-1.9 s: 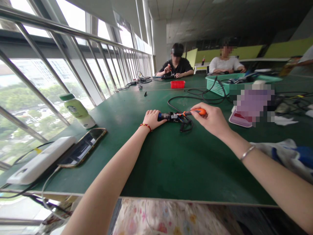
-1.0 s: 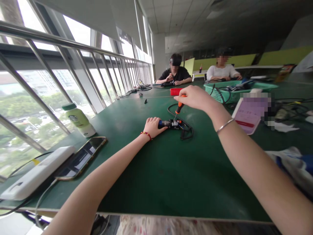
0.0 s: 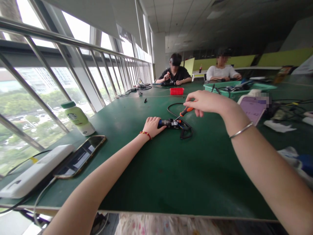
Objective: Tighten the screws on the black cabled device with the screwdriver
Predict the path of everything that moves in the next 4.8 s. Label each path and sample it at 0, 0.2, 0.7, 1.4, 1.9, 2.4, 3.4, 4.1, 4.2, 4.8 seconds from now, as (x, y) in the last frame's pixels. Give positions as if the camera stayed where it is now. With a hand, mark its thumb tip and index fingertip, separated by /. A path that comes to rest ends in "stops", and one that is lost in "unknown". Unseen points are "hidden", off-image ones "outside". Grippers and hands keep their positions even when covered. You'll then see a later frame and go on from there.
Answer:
right hand: (184, 106)/(187, 108) (185, 108)/(186, 107) (182, 107)/(184, 108) (186, 111)/(183, 105) (182, 112)/(183, 110) (175, 100)/(181, 109) (183, 112)/(185, 112) (181, 107)/(186, 114) (181, 109)/(185, 114) (180, 112)/(179, 107)

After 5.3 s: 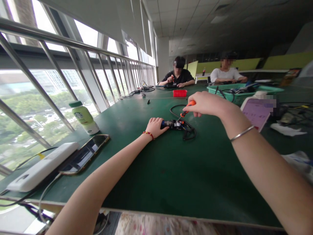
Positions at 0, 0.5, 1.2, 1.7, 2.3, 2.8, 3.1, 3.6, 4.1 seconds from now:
right hand: (184, 111)/(189, 113) (184, 112)/(186, 112) (186, 111)/(182, 107) (189, 108)/(183, 101) (193, 112)/(186, 103) (190, 113)/(185, 106) (183, 112)/(185, 115) (182, 111)/(184, 113) (178, 101)/(188, 110)

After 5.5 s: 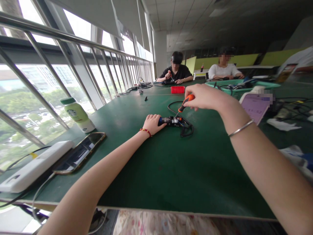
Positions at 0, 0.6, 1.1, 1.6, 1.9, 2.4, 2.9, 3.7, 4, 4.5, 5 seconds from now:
right hand: (184, 107)/(185, 104) (181, 105)/(189, 107) (185, 107)/(187, 106) (184, 106)/(185, 105) (183, 106)/(188, 108) (180, 100)/(185, 105) (178, 102)/(185, 109) (184, 105)/(183, 101) (180, 104)/(185, 109) (179, 103)/(185, 109) (178, 105)/(186, 109)

